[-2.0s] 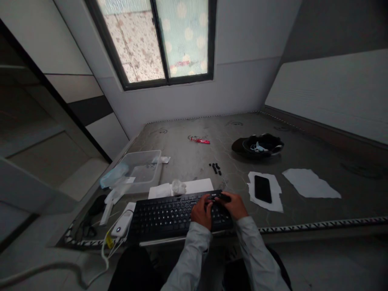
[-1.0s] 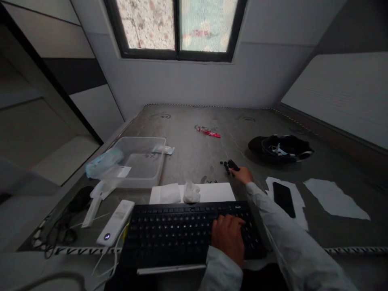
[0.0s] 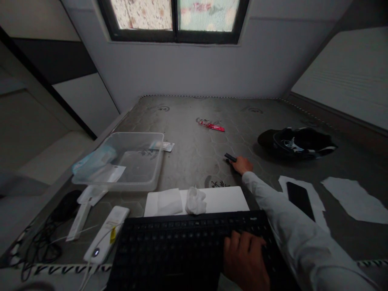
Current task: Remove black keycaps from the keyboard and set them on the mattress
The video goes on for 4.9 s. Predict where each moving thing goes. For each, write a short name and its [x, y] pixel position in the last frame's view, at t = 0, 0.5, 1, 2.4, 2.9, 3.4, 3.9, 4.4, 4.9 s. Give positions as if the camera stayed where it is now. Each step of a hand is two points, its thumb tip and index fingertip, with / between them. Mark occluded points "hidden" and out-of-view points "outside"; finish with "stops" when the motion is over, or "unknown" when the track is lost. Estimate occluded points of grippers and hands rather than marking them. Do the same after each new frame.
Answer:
black keycap puller tool: [231, 158] [231, 158] [238, 152] [328, 250] [301, 244] [307, 264] [321, 274] [279, 250] [281, 249]
left hand: [257, 241]/[264, 243] [256, 239]/[262, 243] [257, 242]/[265, 244] [270, 277]/[266, 250] [261, 266]/[262, 249] [261, 251]/[258, 243] [260, 245]/[257, 238] stops
right hand: [229, 161]/[233, 162] [229, 161]/[234, 163] [237, 155]/[236, 156] [315, 242]/[305, 255] [288, 242]/[280, 253] [288, 255]/[280, 266] [295, 255]/[289, 268] [269, 251]/[262, 239] [269, 251]/[261, 238]

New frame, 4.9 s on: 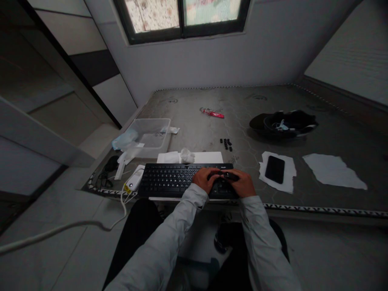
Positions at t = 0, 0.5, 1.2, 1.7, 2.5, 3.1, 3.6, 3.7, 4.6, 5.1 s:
black keycap puller tool: [230, 176] [232, 176] [232, 176] [229, 173] [233, 145] [225, 139] [224, 139] [224, 138] [224, 139] [227, 134]
black keycap: [221, 175] [221, 175] [220, 175] [220, 173] [226, 148] hidden hidden hidden hidden [221, 143]
right hand: [223, 177]/[221, 173] [223, 176]/[223, 173] [222, 176]/[222, 173] [221, 172]/[222, 172] [228, 148]/[232, 149] [223, 142]/[227, 143] [222, 142]/[226, 143] [223, 142]/[226, 143] [222, 142]/[226, 143] [224, 136]/[225, 141]

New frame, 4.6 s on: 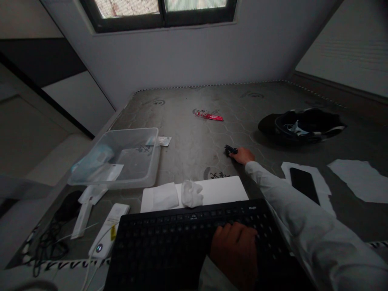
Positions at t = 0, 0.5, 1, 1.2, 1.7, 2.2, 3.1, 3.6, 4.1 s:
black keycap puller tool: [232, 150] [239, 146] [343, 201] [387, 252] [333, 244] [321, 242] [313, 281] [322, 273] [278, 240]
left hand: [250, 234]/[255, 236] [249, 235]/[256, 234] [255, 241]/[258, 235] [268, 251]/[264, 241] [263, 252]/[263, 247] [264, 253]/[264, 246] [267, 258]/[261, 245] [266, 248]/[260, 237] [256, 240]/[258, 230]
right hand: [229, 154]/[234, 154] [235, 149]/[236, 155] [331, 201]/[316, 201] [383, 245]/[350, 243] [325, 241]/[306, 249] [312, 241]/[297, 248] [287, 265]/[283, 274] [297, 257]/[287, 260] [269, 239]/[262, 230]

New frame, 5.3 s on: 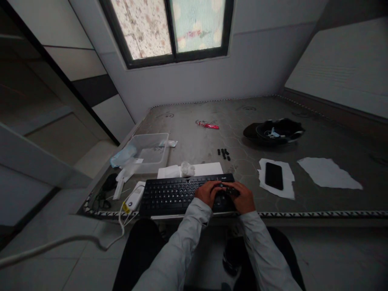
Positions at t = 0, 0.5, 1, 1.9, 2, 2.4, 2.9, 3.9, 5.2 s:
black keycap puller tool: [232, 192] [233, 192] [233, 191] [248, 180] [253, 177] [238, 164] [227, 153] [224, 154] [260, 184]
black keycap: [221, 188] [221, 187] [222, 186] [237, 175] [242, 173] [231, 164] [224, 156] hidden [221, 157]
left hand: [219, 187]/[221, 183] [220, 188]/[221, 183] [220, 188]/[222, 184] [220, 188]/[221, 188] [221, 189]/[222, 189] [222, 192]/[222, 192] [223, 192]/[223, 193] [222, 189]/[223, 193] [225, 195]/[223, 198]
right hand: [226, 189]/[222, 185] [226, 189]/[222, 185] [225, 188]/[223, 188] [238, 177]/[240, 178] [242, 175]/[245, 178] [231, 164]/[235, 166] [224, 154]/[227, 156] [221, 155]/[225, 157] [254, 180]/[252, 184]

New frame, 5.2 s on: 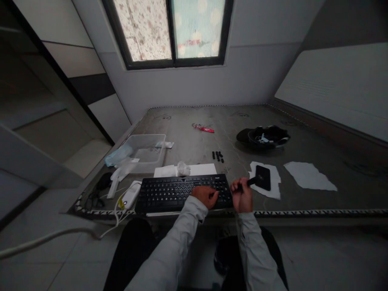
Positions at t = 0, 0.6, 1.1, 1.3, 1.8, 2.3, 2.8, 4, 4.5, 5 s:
black keycap puller tool: [249, 183] [239, 184] [240, 184] [237, 183] [233, 183] [233, 183] [235, 183] hidden hidden [245, 198]
left hand: [218, 193]/[216, 196] [215, 195]/[218, 197] [215, 194]/[218, 198] [215, 194]/[218, 198] [215, 193]/[217, 197] [215, 193]/[216, 197] [215, 193]/[217, 197] [217, 200]/[218, 198] [216, 202]/[220, 198] [218, 192]/[218, 188]
right hand: [244, 179]/[242, 183] [233, 182]/[232, 188] [234, 182]/[233, 187] [231, 182]/[230, 187] [226, 182]/[224, 189] [228, 182]/[224, 191] [231, 182]/[228, 190] unknown

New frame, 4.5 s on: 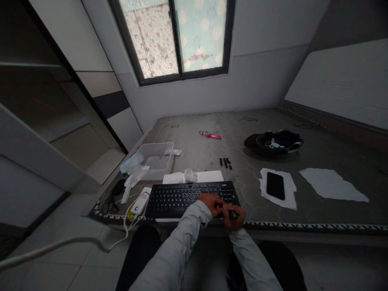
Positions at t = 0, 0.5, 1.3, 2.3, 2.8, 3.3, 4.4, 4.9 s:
black keycap puller tool: hidden [253, 207] [237, 203] [243, 202] [237, 204] [253, 195] [227, 162] [224, 162]
black keycap: hidden hidden [226, 198] [235, 195] [226, 197] [238, 188] [223, 166] [220, 166]
left hand: [223, 210]/[227, 206] [225, 199]/[225, 196] [228, 204]/[224, 195] [227, 202]/[224, 196] [226, 202]/[224, 196] [226, 200]/[227, 198] [226, 201]/[228, 202] [225, 202]/[227, 202]

